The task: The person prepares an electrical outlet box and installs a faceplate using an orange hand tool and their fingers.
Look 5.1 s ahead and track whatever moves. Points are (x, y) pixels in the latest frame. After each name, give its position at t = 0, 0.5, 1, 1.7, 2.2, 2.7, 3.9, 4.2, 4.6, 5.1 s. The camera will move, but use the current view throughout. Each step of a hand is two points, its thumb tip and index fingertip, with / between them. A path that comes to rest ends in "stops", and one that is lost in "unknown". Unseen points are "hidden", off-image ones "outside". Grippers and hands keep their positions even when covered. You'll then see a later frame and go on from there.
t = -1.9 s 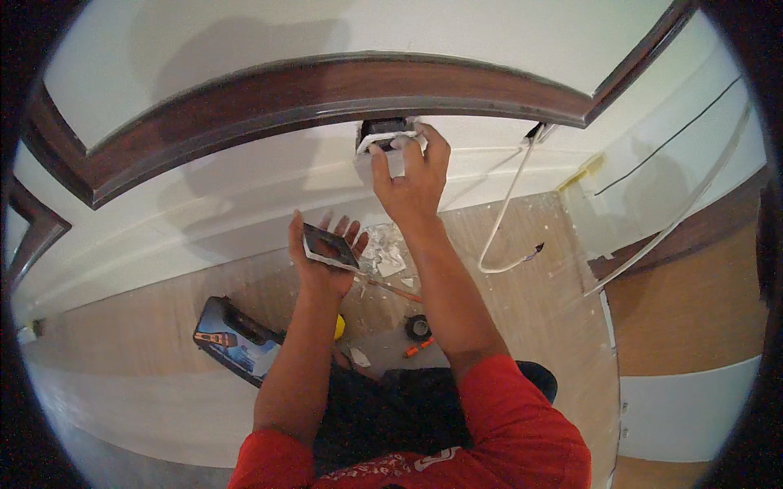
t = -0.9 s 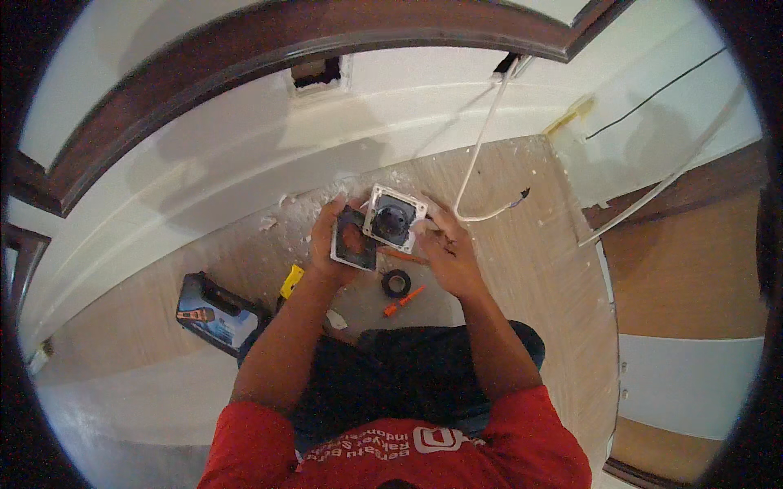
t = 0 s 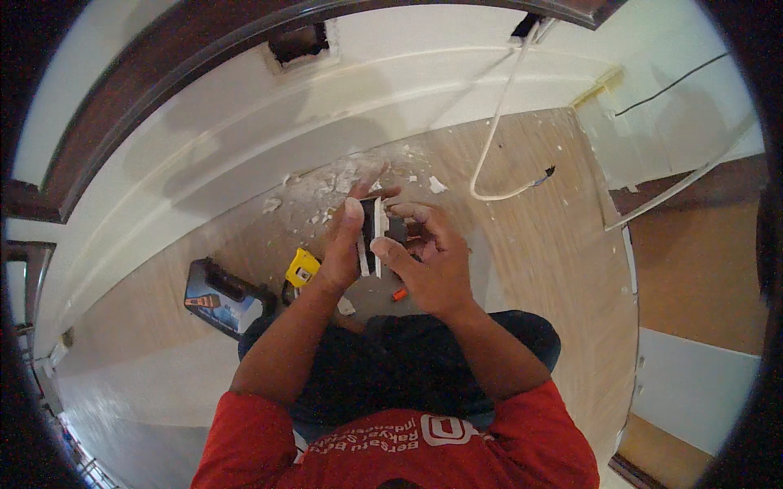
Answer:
white-framed black socket mechanism: (388, 232) (379, 234) (377, 235) (380, 228) (384, 227) (369, 226) (395, 233) (391, 217) (374, 219) (242, 226)
dark square faceplate: (366, 237) (358, 240) (356, 244) (366, 213) (369, 210) (358, 202) (382, 217) (378, 210) (360, 235) (240, 224)
left hand: (346, 199)/(379, 171) (334, 199)/(381, 167) (330, 201)/(383, 169) (353, 223)/(372, 193) (363, 227)/(377, 192) (345, 211)/(375, 184) (374, 217)/(383, 199) (367, 200)/(379, 187) (352, 200)/(370, 196) (258, 231)/(235, 205)
right hand: (379, 245)/(390, 214) (385, 243)/(392, 215) (379, 250)/(386, 221) (367, 264)/(372, 234) (373, 261)/(375, 233) (379, 254)/(389, 215) (421, 209)/(416, 198) (386, 231)/(403, 191) (377, 238)/(388, 204) (425, 242)/(436, 238)

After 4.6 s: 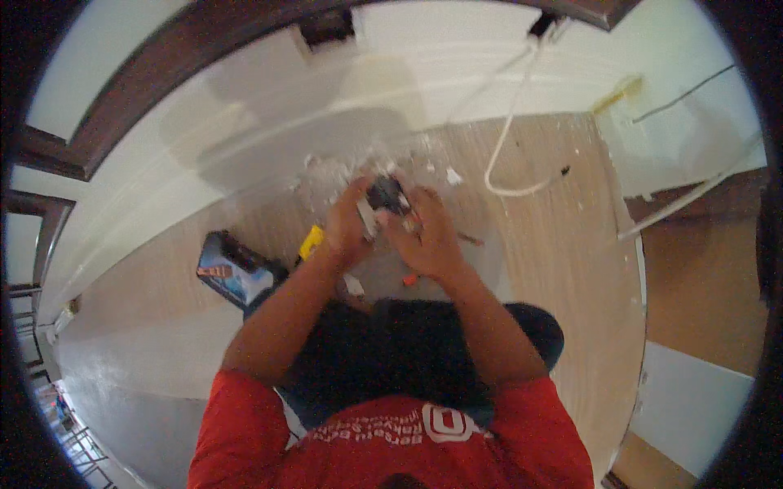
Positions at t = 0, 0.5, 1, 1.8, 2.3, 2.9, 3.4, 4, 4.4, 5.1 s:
white-framed black socket mechanism: (385, 196) (259, 203) (263, 221) (251, 232) stops
dark square faceplate: (371, 210) (257, 200) (261, 220) (250, 231) stops
orange hacksaw blade: (465, 237) (465, 237) (408, 215) (421, 215) (342, 141) (305, 63) (292, 45) (286, 44) (280, 37) (275, 46)
left hand: (366, 180)/(384, 178) (274, 209)/(253, 184) (276, 226)/(249, 206) (360, 151)/(333, 140) (346, 140)/(355, 148) (268, 114)/(280, 105) (276, 112)/(296, 104) (273, 111)/(299, 106) (281, 107)/(308, 103) (260, 120)/(312, 105)
right hand: (387, 216)/(400, 185) (436, 231)/(448, 229) (437, 230)/(445, 225) (435, 221)/(439, 215) (373, 200)/(374, 199) (323, 87)/(319, 80) (304, 66)/(306, 61) (303, 63)/(306, 66) (301, 61)/(307, 65) (306, 69)/(310, 70)

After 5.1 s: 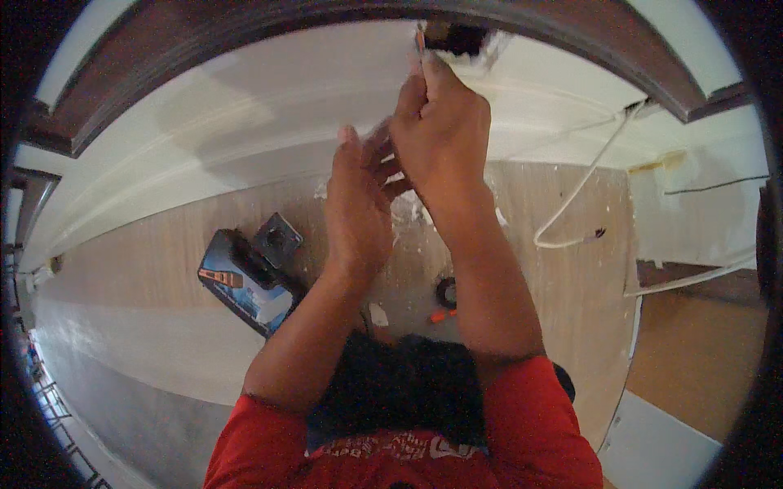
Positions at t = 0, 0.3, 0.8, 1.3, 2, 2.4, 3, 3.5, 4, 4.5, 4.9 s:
orange hacksaw blade: (421, 44) (420, 42) (417, 44) (418, 58) (421, 64) (421, 58) (422, 58) (419, 66) (417, 63) (427, 61) (422, 67)
left hand: (339, 129)/(405, 123) (306, 117)/(373, 110) (243, 136)/(292, 112) (239, 133)/(290, 110) (234, 134)/(290, 106) (233, 139)/(290, 123) unknown
right hand: (414, 78)/(415, 79) (411, 68)/(415, 68) (412, 85)/(413, 81) (414, 89)/(419, 72) (409, 88)/(418, 64) (415, 88)/(425, 69) (417, 84)/(424, 63) (414, 93)/(423, 71) (414, 97)/(419, 87) (420, 93)/(431, 68) (416, 97)/(423, 80)

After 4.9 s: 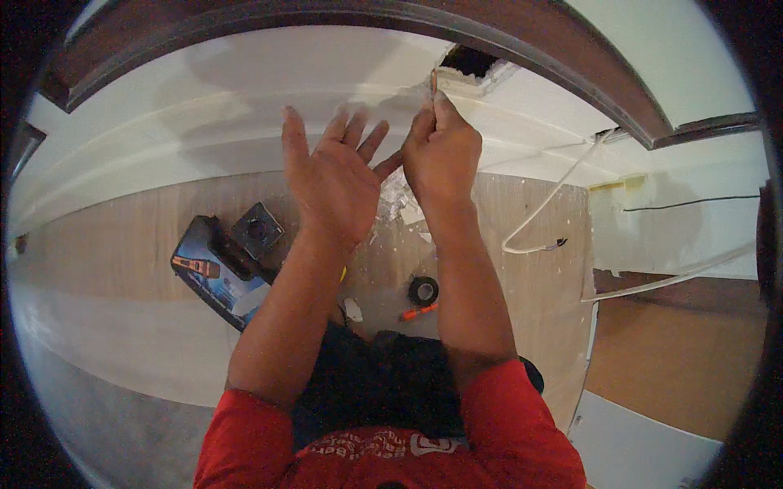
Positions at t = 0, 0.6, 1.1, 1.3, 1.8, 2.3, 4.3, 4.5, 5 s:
orange hacksaw blade: (434, 86) (439, 85) (433, 77) (432, 74) (428, 87) (438, 94) (422, 100) (430, 87) (432, 92)
left hand: (285, 122)/(354, 115) (274, 119)/(344, 114) (358, 133)/(419, 119) (451, 167)/(420, 114) (461, 182)/(422, 118) (455, 190)/(419, 133) stops
right hand: (426, 112)/(432, 97) (433, 99)/(431, 96) (423, 105)/(428, 96) (420, 106)/(429, 91) (419, 113)/(420, 109) (424, 123)/(428, 111) (413, 127)/(420, 111) (418, 118)/(427, 98) (422, 118)/(431, 100)

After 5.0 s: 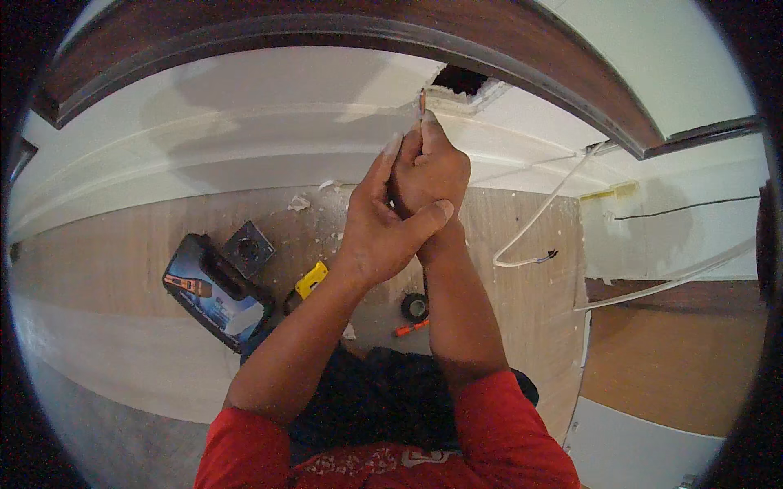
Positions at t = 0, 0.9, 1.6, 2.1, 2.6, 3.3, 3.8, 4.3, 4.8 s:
right hand: (413, 132)/(421, 113) (406, 131)/(416, 115) (406, 132)/(414, 107) (399, 136)/(409, 127) (407, 136)/(420, 122) (410, 132)/(417, 118) stops

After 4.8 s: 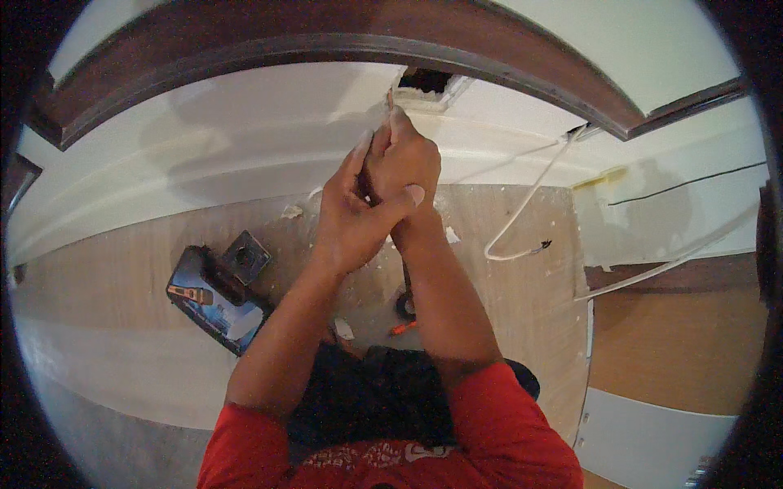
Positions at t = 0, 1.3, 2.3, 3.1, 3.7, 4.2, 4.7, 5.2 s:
orange hacksaw blade: (390, 103) (372, 227) (369, 218) (370, 213) (351, 215) (359, 214) (352, 216) (361, 219)
left hand: (418, 191)/(387, 139) (334, 149)/(339, 128) (327, 157)/(354, 144) (326, 152)/(351, 137) (327, 155)/(353, 154) (299, 149)/(338, 131) (296, 149)/(339, 128) (300, 150)/(340, 135)
right hand: (384, 132)/(388, 121) (388, 103)/(377, 102) (393, 96)/(386, 102) (397, 94)/(391, 101) (395, 84)/(386, 85) (393, 93)/(385, 96) (390, 91)/(381, 95) (392, 93)/(387, 94)

